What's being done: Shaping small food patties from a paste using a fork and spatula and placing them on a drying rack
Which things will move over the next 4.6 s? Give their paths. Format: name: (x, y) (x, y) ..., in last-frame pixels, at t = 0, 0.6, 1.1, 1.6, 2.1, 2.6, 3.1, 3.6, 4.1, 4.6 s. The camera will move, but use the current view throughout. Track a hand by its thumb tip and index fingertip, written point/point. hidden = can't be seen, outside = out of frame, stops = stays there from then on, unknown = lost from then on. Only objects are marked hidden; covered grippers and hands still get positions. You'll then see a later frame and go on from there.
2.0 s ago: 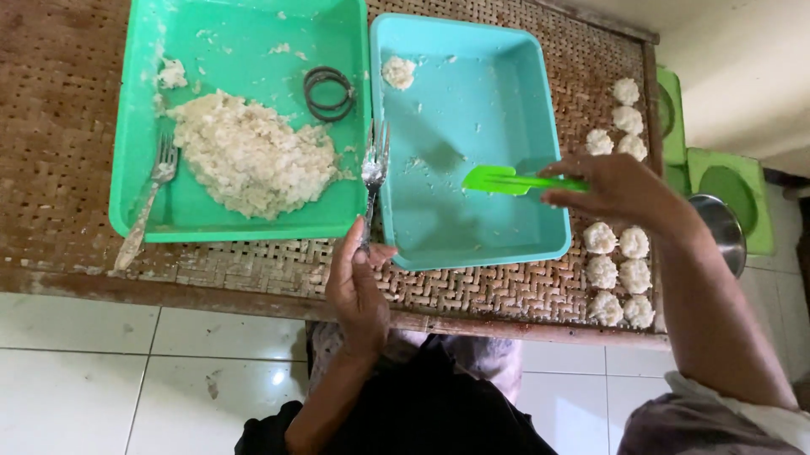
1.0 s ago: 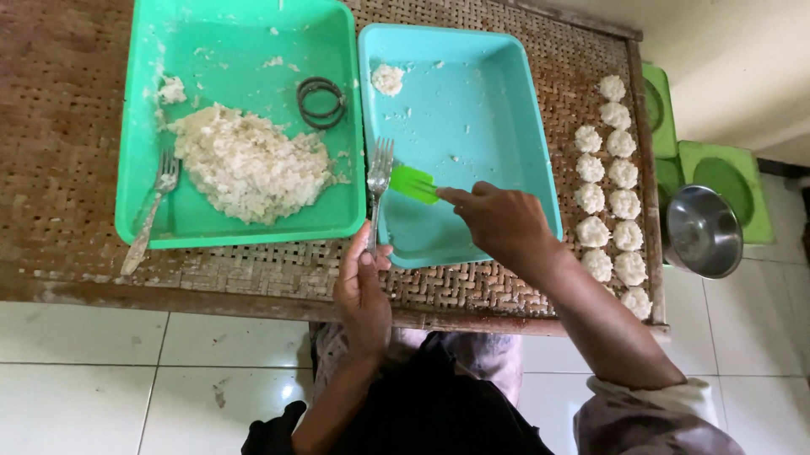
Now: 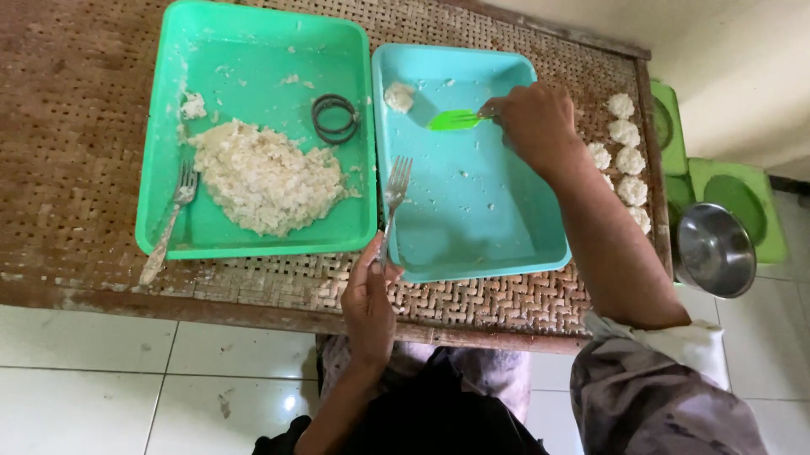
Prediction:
green plastic spatula: (476, 119) (437, 119) (422, 101) (417, 104) (510, 77) (634, 138) (615, 133) (619, 137) (643, 125) (634, 128)
metal fork: (391, 215) (386, 207) (384, 207) (386, 203) (387, 203) (600, 121) (594, 115) (612, 114) (586, 97) (572, 110)
round white patty: (399, 97) (399, 97) (395, 73) (396, 66) (497, 23) (619, 108) (616, 104) (625, 106) stops
left hand: (378, 268)/(378, 239) (373, 260)/(375, 233) (372, 257)/(374, 230) (374, 256)/(376, 227) (369, 257)/(372, 224) (564, 140)/(592, 122) (570, 131)/(587, 116) (593, 128)/(602, 130) (573, 102)/(582, 95) (561, 123)/(566, 116)
right hand: (499, 114)/(487, 110) (467, 128)/(444, 121) (439, 112)/(422, 101) (429, 127)/(421, 100) (524, 106)/(524, 74) (646, 154)/(641, 145) (624, 145)/(618, 141) (632, 150)/(623, 151) (650, 140)/(647, 129) (648, 139)/(642, 126)

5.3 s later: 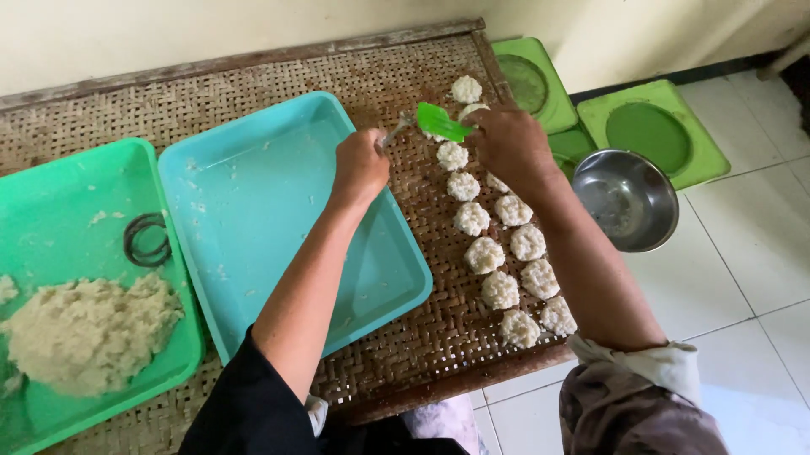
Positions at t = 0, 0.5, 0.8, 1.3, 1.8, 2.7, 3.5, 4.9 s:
green plastic spatula: (458, 130) (463, 131) (472, 132) (482, 132) (477, 128) (476, 117) (458, 130) (477, 113)
metal fork: (387, 138) (392, 149) (406, 146) (395, 145) (408, 144) (396, 139) (383, 145) (406, 147)
left hand: (377, 156)/(388, 143) (380, 169)/(393, 159) (393, 169)/(406, 158) (385, 160)/(393, 147) (397, 157)/(406, 145) (386, 155)/(396, 142) (373, 159)/(380, 146) (392, 161)/(401, 147)
right hand: (481, 132)/(473, 128) (493, 130)/(481, 127) (496, 134)/(484, 129) (509, 138)/(498, 129) (501, 133)/(490, 125) (496, 124)/(489, 114) (479, 131)/(472, 128) (499, 118)/(496, 109)

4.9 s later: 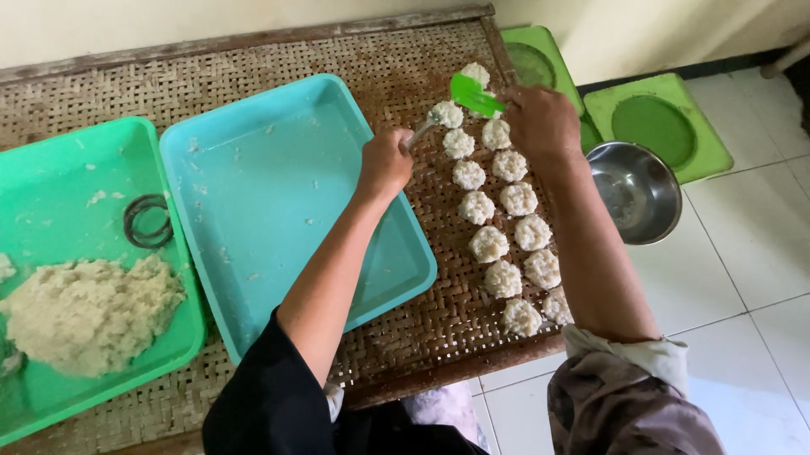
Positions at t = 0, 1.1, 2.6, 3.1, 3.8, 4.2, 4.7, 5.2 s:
green plastic spatula: (487, 104) (497, 117) (491, 118) (483, 117) (330, 312) (283, 383) (239, 394) (167, 392)
metal fork: (415, 135) (320, 174) (313, 203) (301, 213) (341, 322) (317, 362) (280, 371) hidden
light blue plastic tray: (295, 212) (295, 212) (295, 212) (295, 212) (295, 212) (295, 212) (295, 212) (303, 242)
left hand: (400, 149)/(410, 136) (298, 203)/(314, 181) (285, 247)/(302, 214) (276, 256)/(290, 222) (324, 373)/(325, 332) (311, 418)/(315, 386) (278, 429)/(271, 395) (179, 431)/(155, 402)
right hand: (509, 110)/(507, 101) (519, 121)/(515, 116) (519, 92)/(514, 100) (505, 89)/(507, 98) (366, 348)/(379, 322) (325, 430)/(326, 414) (295, 449)/(283, 437) (340, 386)/(340, 348)

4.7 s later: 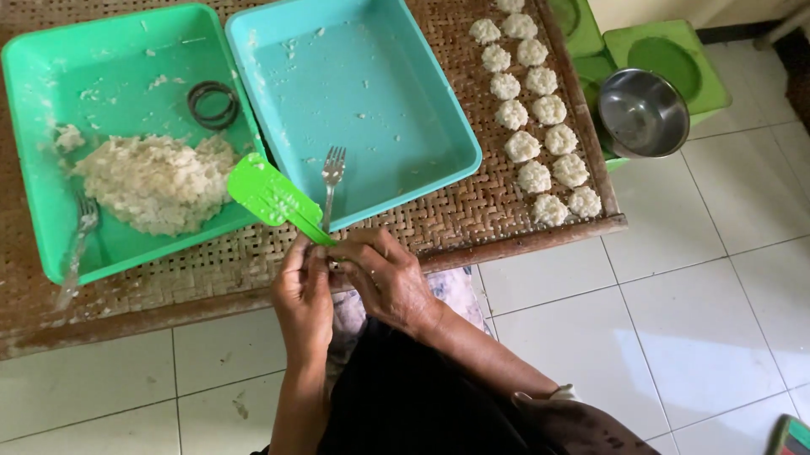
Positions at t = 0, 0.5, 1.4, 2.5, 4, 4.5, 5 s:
green plastic spatula: (296, 214) (231, 205) (80, 273) (64, 277) (84, 269) (134, 250) (160, 246)
metal fork: (329, 203) hidden hidden (54, 279) hidden (118, 245) (148, 245)
light blue plastic tray: (351, 106) (347, 106) (371, 133) (375, 123) stops
dark ring mold: (213, 101) (213, 101) (213, 101) (213, 101) (200, 93) (324, 180) (377, 174)
dark ring mold: (214, 110) (214, 110) (214, 110) (214, 110) (207, 99) (324, 184) (321, 190)
left hand: (326, 252)/(319, 225) (241, 241)/(222, 211) (106, 303)/(73, 282) (85, 318)/(64, 293) (104, 309)/(75, 282) (140, 293)/(127, 263) (168, 288)/(153, 260)
right hand: (345, 261)/(333, 252) (384, 218)/(382, 190) (351, 259)/(345, 214) (237, 163)/(221, 147) (219, 114)/(223, 103) (339, 200)/(340, 190) (385, 192)/(389, 189)

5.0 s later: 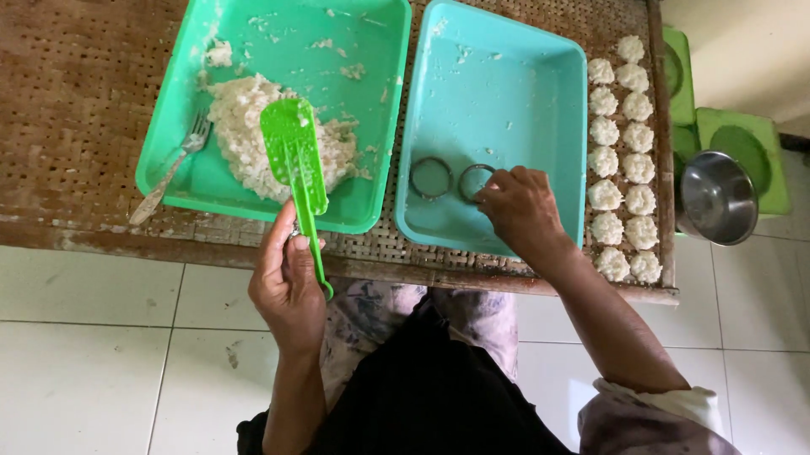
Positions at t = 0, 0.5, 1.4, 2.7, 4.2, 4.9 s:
green plastic spatula: (302, 197) (329, 188) (434, 100) (355, 142) (487, 175) (365, 85)
metal fork: (293, 193) (317, 202) (231, 197) (224, 202) (404, 201) (243, 196)
left hand: (298, 241)/(290, 208) (331, 236)/(274, 200) (224, 249)/(225, 216) (201, 261)/(211, 224) (369, 239)/(391, 212) (224, 258)/(227, 223)
right hand: (480, 203)/(486, 202) (399, 237)/(397, 218) (447, 166)/(432, 149) (367, 142)/(358, 135) (518, 181)/(512, 179) (387, 86)/(379, 70)

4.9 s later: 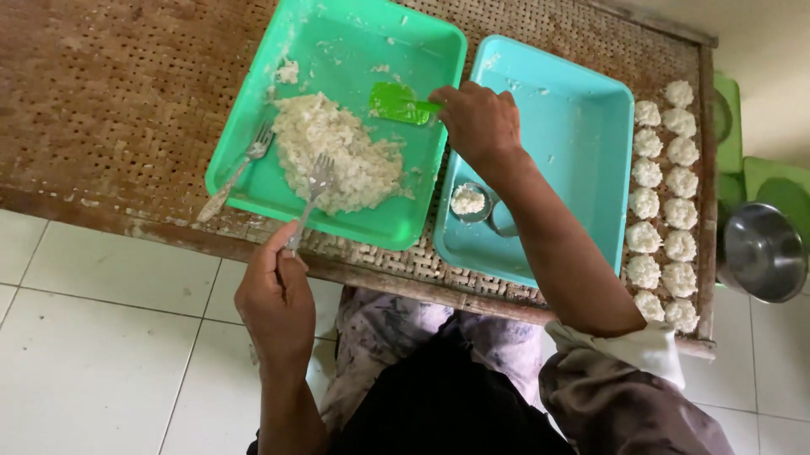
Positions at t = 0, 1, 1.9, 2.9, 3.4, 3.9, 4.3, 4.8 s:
green plastic spatula: (421, 111) (433, 141) (559, 223) (558, 201) (398, 191) (404, 210) stops
metal fork: (310, 206) (334, 189) (511, 234) (461, 211) (198, 214) (151, 230) (350, 217) (503, 236)
metal fork with ornate handle: (238, 172) (238, 172) (238, 172) (238, 172) (238, 172) (240, 178) (516, 180) (611, 246)
small lump of white paste: hidden (368, 129) (513, 210) (510, 218) stops
left hand: (287, 261)/(293, 228) (305, 246)/(320, 216) (475, 261)/(500, 241) (425, 250)/(447, 223) (183, 279)/(183, 245) (141, 312)/(137, 276) (320, 281)/(324, 251) (463, 274)/(491, 241)
right hand: (444, 115)/(438, 99) (461, 146)/(445, 134) (600, 235)/(610, 236) (596, 232)/(598, 225) (379, 235)/(384, 208) (218, 196)/(208, 194) (538, 199)/(540, 172) (648, 244)/(656, 227)

